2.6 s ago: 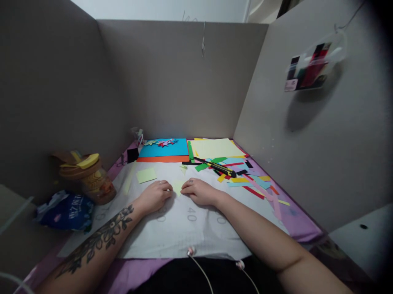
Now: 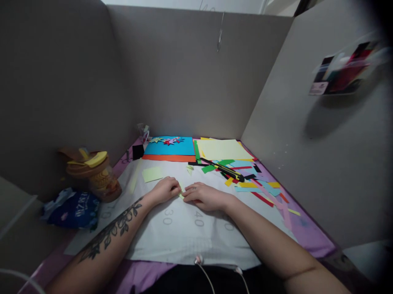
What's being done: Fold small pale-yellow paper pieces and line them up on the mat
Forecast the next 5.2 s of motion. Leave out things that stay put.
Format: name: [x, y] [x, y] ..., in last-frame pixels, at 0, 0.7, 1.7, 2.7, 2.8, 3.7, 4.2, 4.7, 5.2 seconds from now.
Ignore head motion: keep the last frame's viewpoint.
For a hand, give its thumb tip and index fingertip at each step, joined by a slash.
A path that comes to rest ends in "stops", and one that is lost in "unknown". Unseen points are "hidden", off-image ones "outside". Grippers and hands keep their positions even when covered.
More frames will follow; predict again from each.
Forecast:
small pale-yellow folded paper: [182, 194] [181, 195] [178, 191] [178, 192] [178, 192] [183, 184] [178, 167] [180, 174] [180, 173]
left hand: [180, 189]/[178, 192] [178, 190]/[178, 193] [172, 184]/[173, 185] [168, 184]/[168, 180] [168, 184]/[169, 181] [179, 187]/[177, 187] [184, 175]/[180, 174] [181, 176]/[177, 174] [185, 179]/[179, 168]
right hand: [194, 201]/[183, 204] [194, 202]/[183, 205] [191, 210]/[184, 209] [190, 211]/[185, 209] [190, 211]/[186, 210] [188, 190]/[190, 193] [183, 179]/[186, 184] [184, 186]/[188, 188] [184, 185]/[188, 187]

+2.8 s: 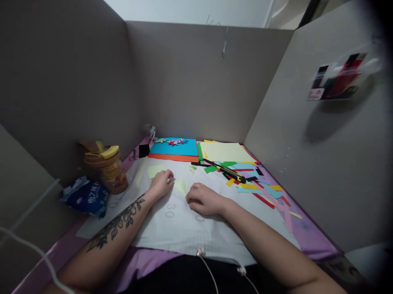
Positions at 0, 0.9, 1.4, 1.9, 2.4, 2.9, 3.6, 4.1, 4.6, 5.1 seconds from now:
small pale-yellow folded paper: [181, 187] [186, 180] [182, 164] [183, 170] [183, 170] [173, 163] [183, 171] [185, 176] [186, 177] [186, 173]
left hand: [172, 181]/[172, 178] [182, 183]/[180, 183] [187, 171]/[184, 170] [184, 172]/[180, 171] [188, 175]/[182, 165] [180, 169]/[175, 169] [188, 176]/[185, 175] [185, 176]/[183, 176] [182, 177]/[185, 181] [182, 174]/[184, 171]
right hand: [192, 205]/[188, 204] [191, 187]/[193, 190] [186, 175]/[189, 180] [187, 182]/[190, 184] [187, 181]/[190, 183] [186, 182]/[188, 184] [188, 177]/[189, 178] [192, 177]/[188, 178] [193, 181]/[189, 176] [193, 177]/[192, 177]

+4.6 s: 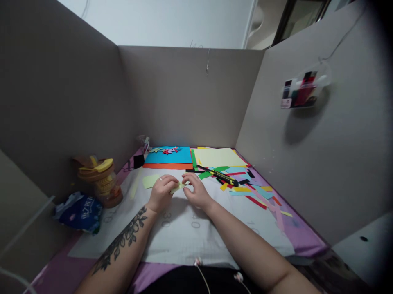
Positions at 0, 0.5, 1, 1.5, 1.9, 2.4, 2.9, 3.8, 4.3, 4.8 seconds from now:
small pale-yellow folded paper: [181, 185] [180, 182] [178, 179] [179, 180] [177, 183] [174, 179] [177, 179] [183, 182] [181, 186] [180, 195]
left hand: [177, 185]/[179, 189] [177, 183]/[179, 180] [178, 182]/[177, 178] [182, 184]/[179, 177] [183, 187]/[179, 180] [180, 184]/[175, 176] [180, 183]/[177, 177] [172, 187]/[182, 183] [171, 185]/[180, 177] [185, 188]/[183, 188]
right hand: [187, 189]/[183, 184] [187, 184]/[186, 184] [185, 184]/[187, 183] [184, 185]/[189, 181] [184, 186]/[188, 179] [191, 180]/[194, 176] [188, 182]/[189, 182] [189, 182]/[194, 176] [191, 182]/[195, 176] [187, 188]/[188, 182]

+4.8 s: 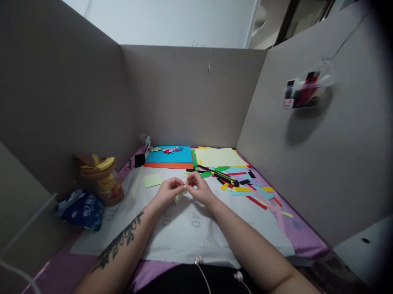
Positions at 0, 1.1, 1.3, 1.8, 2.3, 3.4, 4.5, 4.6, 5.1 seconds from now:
small pale-yellow folded paper: [181, 194] [179, 197] [179, 197] [178, 194] [178, 188] [179, 181] stops
left hand: [186, 187]/[184, 187] [185, 190]/[182, 189] [185, 190]/[183, 190] [184, 187]/[184, 184] [179, 179]/[182, 180] [183, 185]/[181, 178] [180, 183]/[175, 177] stops

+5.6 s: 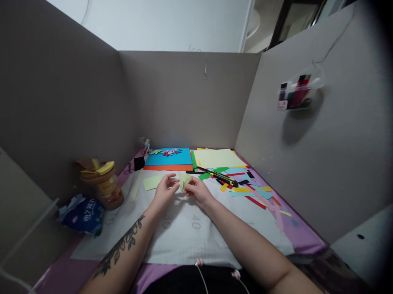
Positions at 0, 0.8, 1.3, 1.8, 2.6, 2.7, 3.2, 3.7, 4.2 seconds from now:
left hand: [180, 184]/[176, 176] [183, 188]/[183, 187] [183, 187]/[184, 187] [182, 185]/[183, 185] [184, 188]/[178, 186] [185, 188]/[178, 185] [181, 187]/[178, 183] [175, 180]/[172, 176] [179, 185]/[174, 177]
right hand: [184, 187]/[186, 186] [184, 188]/[187, 186] [186, 185]/[188, 183] [186, 185]/[187, 183] [184, 186]/[185, 187] [184, 187]/[185, 188] [185, 189]/[186, 191] [185, 190]/[187, 192] [182, 194]/[186, 197]

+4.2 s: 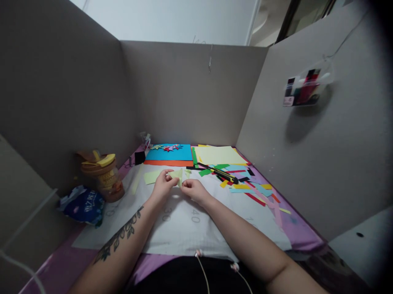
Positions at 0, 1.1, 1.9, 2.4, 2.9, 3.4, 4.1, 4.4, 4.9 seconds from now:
small pale-yellow folded paper: [177, 176] [183, 184] [181, 177] [184, 176] [184, 179] [182, 184] stops
left hand: [179, 179]/[174, 172] [182, 185]/[181, 179] [181, 182]/[176, 173] [185, 181]/[180, 178] [182, 182]/[183, 181] [179, 183]/[181, 181] [181, 185]/[179, 178] [183, 187]/[181, 178] [182, 184]/[180, 175]
right hand: [182, 188]/[185, 191] [188, 179]/[190, 181] [182, 183]/[186, 184] [182, 183]/[185, 181] [185, 184]/[187, 182] [189, 184]/[188, 180] [187, 181]/[187, 183] stops

